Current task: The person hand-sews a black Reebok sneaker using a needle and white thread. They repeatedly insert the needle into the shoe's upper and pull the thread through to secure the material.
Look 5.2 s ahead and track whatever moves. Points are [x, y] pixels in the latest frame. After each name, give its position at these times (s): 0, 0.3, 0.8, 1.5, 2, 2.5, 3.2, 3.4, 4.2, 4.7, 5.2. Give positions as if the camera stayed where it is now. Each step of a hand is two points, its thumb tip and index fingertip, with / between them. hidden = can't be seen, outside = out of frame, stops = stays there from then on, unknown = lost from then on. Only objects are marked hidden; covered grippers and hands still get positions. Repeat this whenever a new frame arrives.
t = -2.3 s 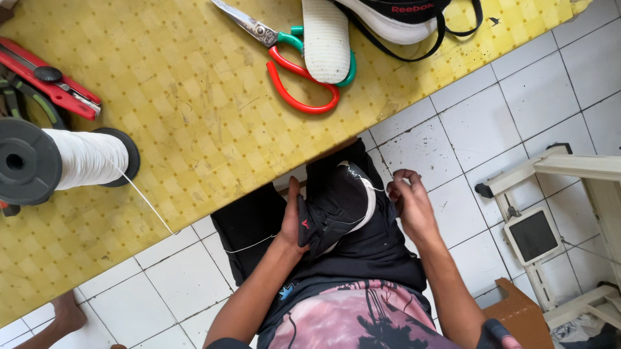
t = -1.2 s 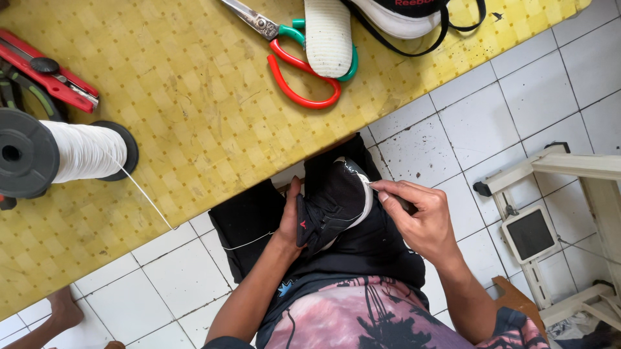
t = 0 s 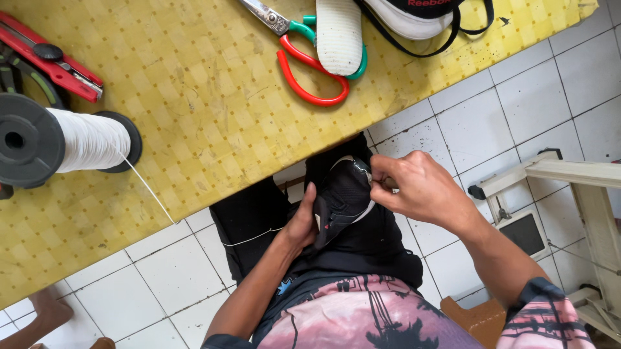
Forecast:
sewing needle with handle (awl): [384, 183] [400, 184] [399, 182] [399, 183] [391, 179] [418, 180] [455, 182] [442, 210] [442, 208] [436, 198] [395, 199]
white thread strand: [252, 238] [249, 240] [263, 243] [265, 236] [255, 237] [258, 239] [250, 241] [244, 245] [248, 242] stops
left hand: [313, 185]/[355, 197] [311, 228]/[320, 230] [280, 242]/[274, 226] [259, 250]/[260, 250] [303, 171]/[353, 175] [323, 180]/[350, 186] [314, 231]/[329, 216] [314, 236]/[324, 223] [320, 235]/[306, 243] [320, 235]/[315, 238] [316, 234]/[313, 234]
right hand: [374, 187]/[381, 192] [390, 189]/[391, 194] [389, 189]/[388, 192] [387, 189]/[391, 191] [380, 183]/[387, 189] [394, 189]/[387, 194] [465, 168]/[454, 170] [462, 190]/[458, 195] [416, 215]/[420, 179] [424, 188]/[447, 144] [379, 201]/[376, 159]

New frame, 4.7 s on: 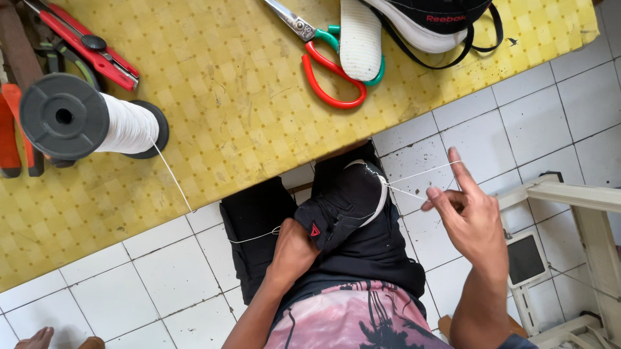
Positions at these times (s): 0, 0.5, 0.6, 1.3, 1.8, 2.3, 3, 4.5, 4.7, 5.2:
sewing needle with handle (awl): [441, 204] [402, 203] [396, 205] [390, 189] hidden hidden hidden [399, 204] [408, 201] [405, 205]
left hand: [327, 236]/[321, 239] [322, 235]/[319, 234] [317, 235]/[315, 238] [309, 251]/[304, 253] [205, 255]/[198, 264] [214, 254]/[210, 261] [217, 264]/[213, 267] [301, 179]/[344, 185] stops
right hand: [431, 193]/[454, 153] [387, 204]/[385, 164] [382, 219]/[389, 219] [367, 186]/[380, 175] [371, 181]/[398, 201] [369, 183]/[401, 203] [366, 185]/[403, 207] [402, 187]/[402, 177] [405, 197]/[397, 182] [391, 197]/[381, 188]

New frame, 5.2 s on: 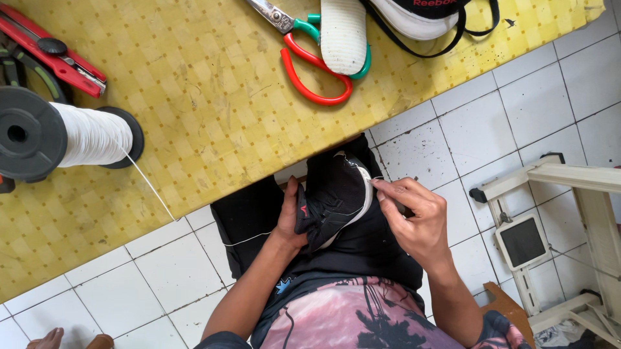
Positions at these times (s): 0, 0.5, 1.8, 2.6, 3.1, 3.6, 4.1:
sewing needle with handle (awl): [398, 204] [396, 203] [393, 181] [395, 182] [388, 182] [378, 181] hidden
left hand: [289, 178]/[337, 181] [295, 185]/[337, 184] [295, 231]/[294, 221] [255, 257]/[259, 261] [292, 179]/[327, 190] [319, 175]/[348, 178] [314, 181]/[329, 179]
right hand: [383, 195]/[372, 186] [386, 194]/[374, 191] [378, 187]/[379, 190] [381, 186]/[381, 188] [377, 185]/[373, 190] [372, 181]/[382, 190] [389, 182]/[383, 188]

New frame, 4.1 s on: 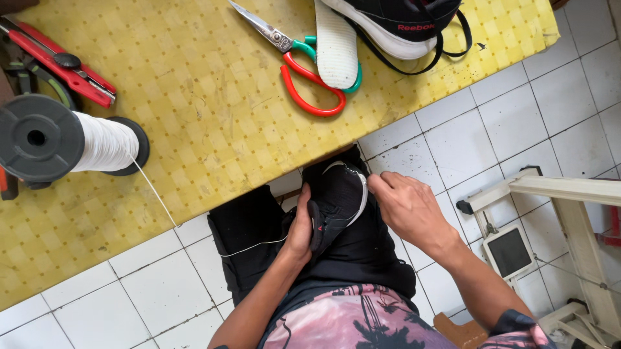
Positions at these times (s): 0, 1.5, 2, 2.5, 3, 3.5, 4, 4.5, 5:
sewing needle with handle (awl): hidden [388, 226] [408, 220] [410, 229] [391, 213] hidden hidden hidden hidden
left hand: [312, 192]/[325, 190] [307, 206]/[336, 226] [310, 202]/[332, 200] [303, 194]/[337, 217] [302, 195]/[331, 207] [303, 195]/[325, 200] [264, 270]/[255, 260] [228, 282]/[219, 298] [222, 279]/[231, 273]
right hand: [382, 191]/[377, 197] [391, 207]/[387, 214] [390, 226]/[391, 197] [395, 236]/[388, 225] [372, 220]/[388, 220] [399, 176]/[393, 161] [352, 187]/[374, 195] [352, 186]/[380, 209] [352, 186]/[379, 206]

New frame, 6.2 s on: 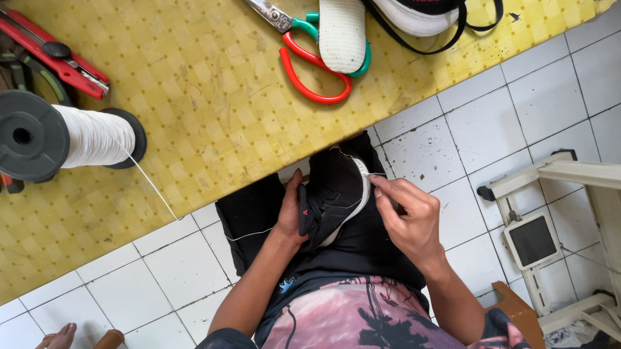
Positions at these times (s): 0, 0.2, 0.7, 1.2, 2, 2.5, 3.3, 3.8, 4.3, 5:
sewing needle with handle (awl): [394, 201] [393, 200] [389, 198] [384, 178] [391, 177] [389, 176] [388, 180] [382, 170] [398, 179] [421, 191]
white thread strand: [250, 234] [250, 234] [250, 233] [250, 233] [254, 220] [242, 215] [241, 226] [249, 221] stops
left hand: [301, 175]/[333, 177] [300, 176]/[333, 177] [302, 175]/[333, 177] [316, 183]/[345, 192] [260, 232]/[265, 239] [235, 233]/[223, 225] [298, 225]/[313, 232] [300, 168]/[334, 164] [305, 169]/[335, 168] [308, 219]/[313, 232]
right hand: [378, 191]/[369, 182] [379, 191]/[368, 182] [382, 190]/[367, 185] [377, 181]/[374, 183] [378, 183]/[376, 183] [378, 183]/[377, 185] [376, 184]/[375, 184] [369, 176]/[373, 180] [381, 181]/[377, 185] [425, 169]/[417, 173]

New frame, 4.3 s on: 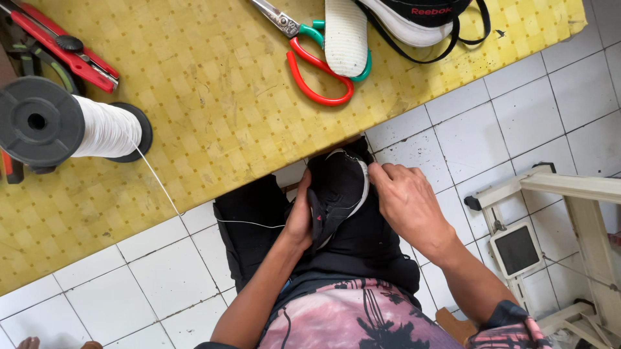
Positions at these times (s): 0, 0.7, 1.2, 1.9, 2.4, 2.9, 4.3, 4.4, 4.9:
black Reebok sneaker with white sole: [339, 195] [332, 196] [333, 197] [349, 236] [357, 220] [352, 224] [345, 222] stops
sewing needle with handle (awl): [397, 182] [418, 194] [399, 216] [397, 212] [435, 189] hidden [386, 194] stops
white thread strand: [250, 223] [247, 223] [248, 225] [253, 234] [261, 226] [262, 227] [257, 241] stops
left hand: [306, 172]/[334, 171] [308, 221]/[311, 235] [318, 209]/[319, 230] [315, 246]/[331, 249] [334, 257]/[339, 247] [335, 247]/[339, 246] [321, 252]/[312, 261] [323, 256]/[315, 265] [331, 257]/[340, 245]
right hand: [380, 183]/[376, 188] [422, 174]/[414, 177] [383, 215]/[377, 230] [384, 224]/[384, 223] [429, 193]/[438, 201] [368, 187]/[376, 172] [361, 187]/[388, 206] [362, 187]/[389, 204] [365, 186]/[387, 199]

